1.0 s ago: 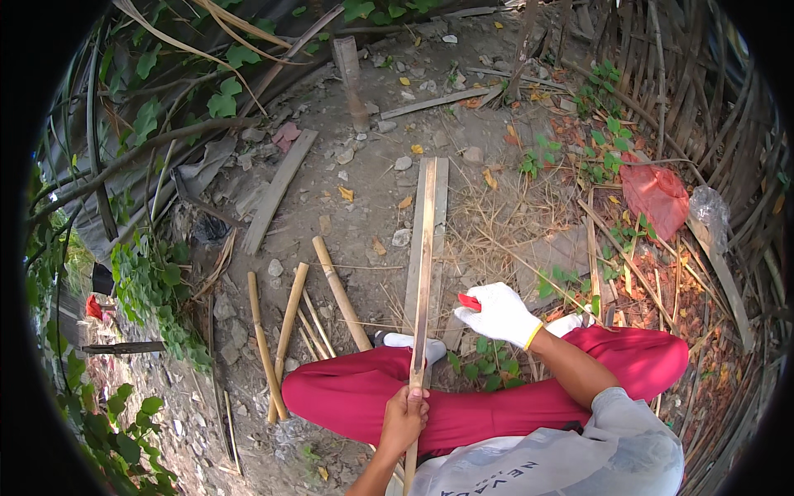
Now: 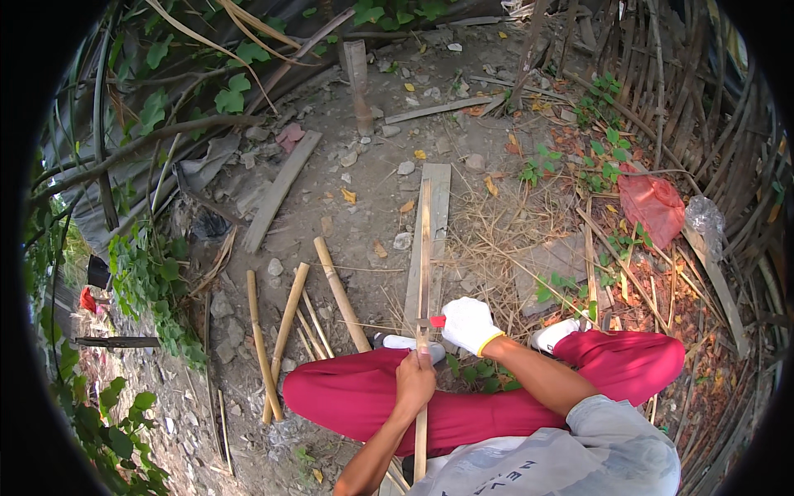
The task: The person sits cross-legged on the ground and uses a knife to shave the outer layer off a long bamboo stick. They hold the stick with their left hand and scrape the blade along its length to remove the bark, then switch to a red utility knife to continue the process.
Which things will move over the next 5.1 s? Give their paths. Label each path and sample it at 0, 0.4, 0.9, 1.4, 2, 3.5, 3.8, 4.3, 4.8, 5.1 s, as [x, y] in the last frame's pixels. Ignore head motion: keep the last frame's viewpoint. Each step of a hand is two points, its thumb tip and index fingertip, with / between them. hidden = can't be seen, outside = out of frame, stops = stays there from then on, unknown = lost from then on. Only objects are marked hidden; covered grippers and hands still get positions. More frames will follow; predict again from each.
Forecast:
long split bamboo strip: [423, 332] [442, 342] [428, 360] [406, 394] [395, 326] [420, 333] [440, 336] [434, 334] [430, 341] [425, 337]
red utility knife: [440, 322] [466, 270] [453, 264] [503, 247] [475, 288] [441, 312] [465, 271] [460, 311] [456, 283] [450, 281]
left hand: [422, 349]/[428, 363] [435, 369]/[443, 386] [420, 414]/[427, 430] [380, 452]/[393, 459] [397, 373]/[409, 386] [420, 343]/[427, 359] [433, 362]/[438, 379] [428, 363]/[433, 380] [425, 375]/[429, 392] [424, 375]/[428, 391]
right hand: [451, 324]/[454, 323] [468, 282]/[473, 281] [464, 265]/[470, 264] [504, 254]/[509, 255] [475, 283]/[466, 285] [440, 314]/[446, 310] [463, 270]/[468, 277] [457, 312]/[461, 305] [447, 292]/[452, 291] [444, 283]/[450, 282]

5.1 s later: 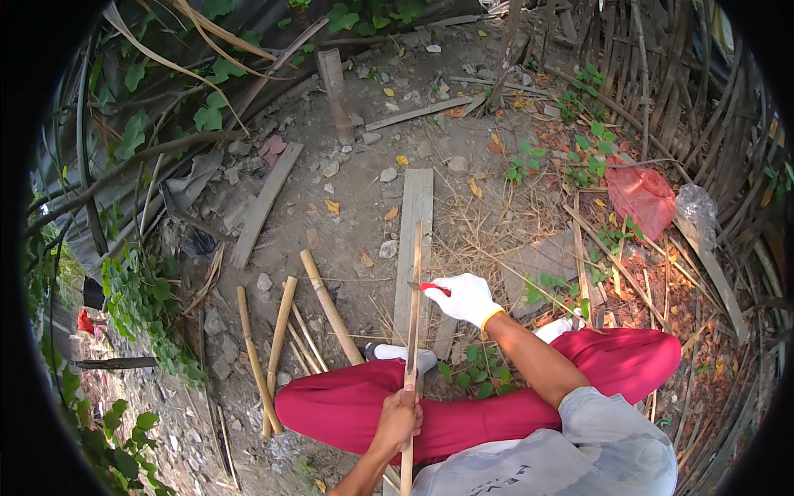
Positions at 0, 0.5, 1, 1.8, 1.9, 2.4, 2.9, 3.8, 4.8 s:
long split bamboo strip: [412, 347] [405, 352] [430, 385] [392, 357] [392, 356] [423, 345] [439, 340] [433, 335] [447, 316]
red utility knife: [435, 289] [426, 294] [478, 253] [495, 260] [489, 262] [464, 288] [477, 274] [472, 284] [481, 250]
left hand: [413, 385]/[417, 401] [407, 391]/[414, 406] [417, 434]/[420, 450] [392, 404]/[403, 420] [393, 402]/[404, 419] [413, 385]/[420, 402] [424, 380]/[429, 400] [424, 388]/[428, 402] [387, 378]/[437, 395]
right hand: [429, 291]/[435, 290] [420, 296]/[425, 293] [473, 248]/[481, 252] [486, 267]/[490, 277] [481, 268]/[486, 279] [454, 293]/[463, 302] [463, 279]/[468, 298] [455, 290]/[459, 305] [459, 251]/[467, 262]

